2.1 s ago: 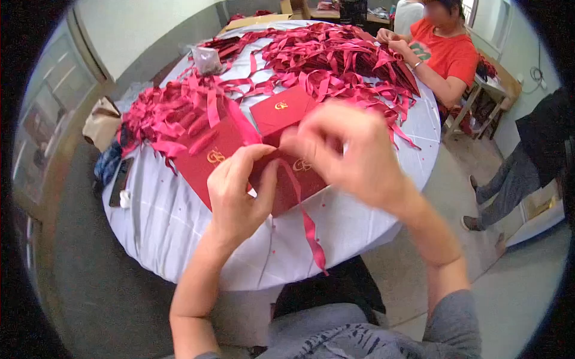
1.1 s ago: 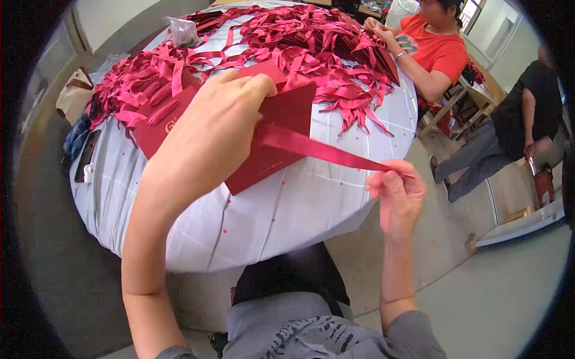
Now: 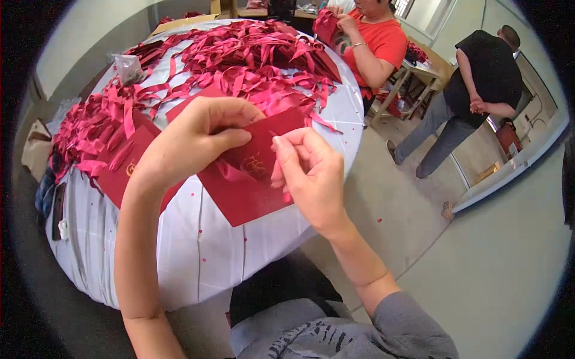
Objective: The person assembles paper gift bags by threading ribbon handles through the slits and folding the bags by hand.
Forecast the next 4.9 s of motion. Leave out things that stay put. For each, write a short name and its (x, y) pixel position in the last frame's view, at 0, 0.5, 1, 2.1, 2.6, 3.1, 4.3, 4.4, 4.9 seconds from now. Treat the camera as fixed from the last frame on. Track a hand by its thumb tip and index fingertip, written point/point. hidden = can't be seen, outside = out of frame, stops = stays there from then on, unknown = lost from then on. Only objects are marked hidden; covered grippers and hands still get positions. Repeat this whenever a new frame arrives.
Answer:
red paper gift bag with gold logo: (254, 172) (257, 174) (258, 179) (253, 186) (271, 171) (275, 166) (281, 168) (283, 168) (290, 173)
pink satin ribbon: (241, 175) hidden hidden hidden (290, 194) (298, 167) (286, 105) (290, 100) (287, 115)
left hand: (246, 139)/(261, 123) (252, 141)/(259, 126) (247, 147)/(255, 134) (247, 144)/(256, 133) (262, 145)/(267, 128) (268, 149)/(272, 123) (268, 147)/(267, 133) (274, 146)/(269, 131) (285, 154)/(276, 142)
right hand: (279, 142)/(281, 152) (277, 142)/(284, 149) (271, 147)/(281, 148) (269, 148)/(274, 136) (292, 146)/(299, 141) (298, 120)/(303, 114) (287, 55)/(280, 70) (293, 47)/(285, 61) (295, 54)/(299, 63)

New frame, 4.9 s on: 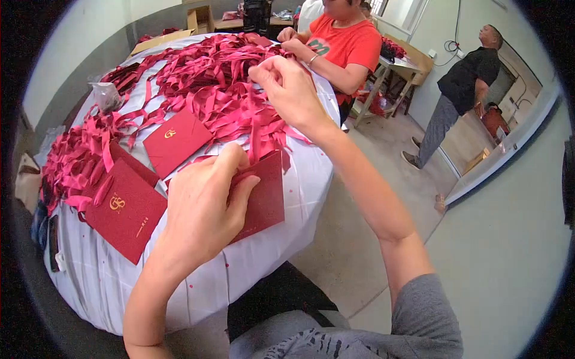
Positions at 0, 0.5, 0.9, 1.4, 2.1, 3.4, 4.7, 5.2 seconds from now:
red paper gift bag with gold logo: (257, 199) (260, 196) (262, 199) (261, 196) (257, 202) (218, 229) (213, 233) (231, 242)
pink satin ribbon: (254, 135) (256, 140) (248, 135) (257, 120) (260, 122) (190, 191) (182, 189) (186, 199)
left hand: (251, 180)/(240, 169) (243, 171)/(240, 166) (246, 175)/(242, 171) (247, 179)/(243, 174) (232, 185)/(240, 172) (170, 207)/(174, 196) (189, 220)/(179, 191) (207, 226)/(202, 200)
right hand: (256, 71)/(263, 79) (290, 139)/(268, 154) (245, 121)/(224, 127) (256, 73)/(245, 78) (264, 67)/(251, 72) (200, 157)/(214, 167) (171, 184)/(180, 183) (169, 188)/(179, 177)

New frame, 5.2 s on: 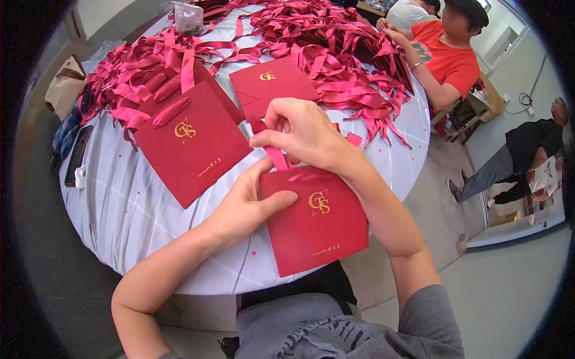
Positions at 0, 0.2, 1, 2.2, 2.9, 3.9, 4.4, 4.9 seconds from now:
red paper gift bag with gold logo: (316, 217) (318, 220) (319, 223) (313, 206) (310, 206) (223, 170) (199, 153) (189, 127)
pink satin ribbon: (277, 154) (283, 156) (283, 148) (301, 159) (318, 164) (205, 99) (181, 114) (170, 96)
left hand: (299, 193)/(295, 161) (301, 195)/(290, 150) (297, 201)/(275, 143) (259, 169)/(260, 131) (254, 177)/(246, 115) (195, 132)/(172, 95) (173, 147)/(148, 123) (163, 124)/(135, 104)
right hand: (260, 135)/(276, 128) (275, 115)/(288, 141) (275, 120)/(272, 119) (353, 107)/(364, 143) (321, 123)/(307, 131) (254, 53)/(248, 54) (218, 134)/(224, 92) (202, 107)/(201, 62)

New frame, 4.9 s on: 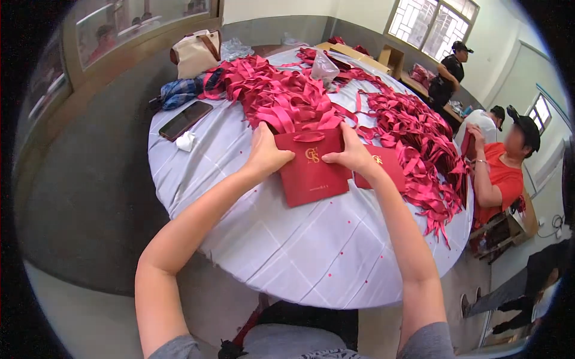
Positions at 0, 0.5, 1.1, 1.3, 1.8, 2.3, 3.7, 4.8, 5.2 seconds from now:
red paper gift bag with gold logo: (313, 168) (306, 155) (284, 128) (277, 129) (283, 137) (295, 133) stops
pink satin ribbon: (309, 136) (302, 127) (276, 99) (267, 101) (278, 107) (284, 106) stops
stack of red gift bags with ribbon handles: (301, 148) (304, 142) (284, 117) (281, 115) (302, 120) (314, 115) stops
red paper gift bag with folded base: (385, 168) (385, 168) (385, 168) (385, 168) (376, 167) (383, 175) (434, 208) (375, 193) (349, 193)
left hand: (288, 152)/(269, 120) (286, 138)/(276, 119) (259, 107)/(259, 100) (255, 109)/(255, 104) (271, 120)/(261, 107) (334, 157)/(348, 133) (384, 179)/(389, 170) (335, 165)/(333, 162) (308, 157)/(308, 153)
right hand: (323, 157)/(334, 122) (316, 146)/(317, 114) (286, 115)/(295, 93) (283, 117)/(300, 103) (373, 155)/(379, 140) (379, 160)/(384, 146) (397, 191)/(403, 190) (408, 190)/(411, 186) (422, 174)/(429, 174)

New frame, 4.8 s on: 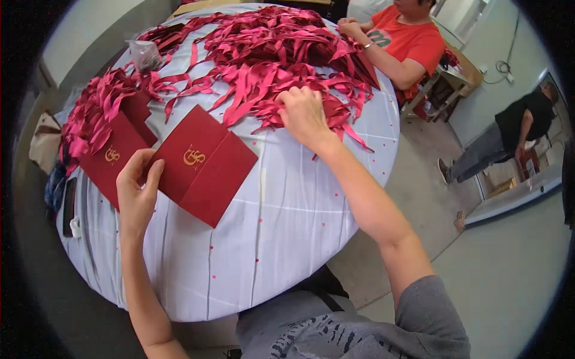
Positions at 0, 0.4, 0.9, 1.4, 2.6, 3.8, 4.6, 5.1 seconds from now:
red paper gift bag with folded base: (203, 166) (200, 169) (192, 160) (186, 191) (194, 197) (191, 207) (208, 202) (218, 200)
pink satin ribbon: hidden (269, 81) (208, 64) (198, 148) (222, 165) (241, 221) stops
left hand: (160, 160)/(160, 157) (148, 163)/(149, 157) (134, 170)/(134, 155) (169, 172)/(175, 151) (185, 178)/(188, 154) (183, 190)/(174, 170) (196, 190)/(176, 178) (190, 191)/(170, 183)
right hand: (283, 109)/(284, 103) (275, 88)/(284, 83) (213, 66)/(211, 74) (201, 153)/(198, 146) (205, 164)/(203, 160) (194, 159)/(211, 150) (181, 170)/(190, 169) (176, 172)/(182, 170)

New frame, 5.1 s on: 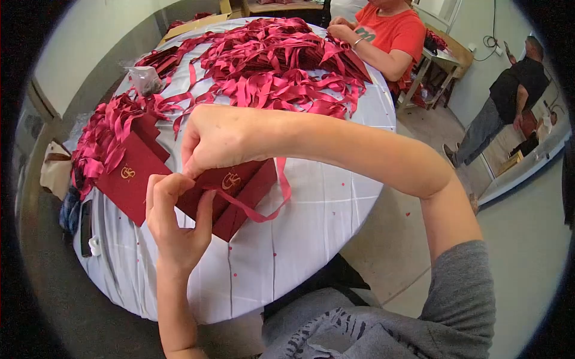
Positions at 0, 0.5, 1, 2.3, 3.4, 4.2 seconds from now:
red paper gift bag with folded base: (234, 190) (236, 181) (240, 181) (238, 181) (255, 177) (252, 178)
pink satin ribbon: (259, 215) (228, 196) (224, 199) (270, 186) (267, 197) (261, 178)
left hand: (207, 190)/(188, 183) (215, 194)/(202, 188) (216, 195)/(209, 170) (201, 185)/(205, 165) (241, 150)/(241, 136) (242, 143)/(250, 134)
right hand: (193, 174)/(198, 173) (157, 141)/(161, 144) (136, 102)/(137, 112) (340, 194)/(340, 187) (281, 158)/(279, 159) (275, 150)/(284, 154)

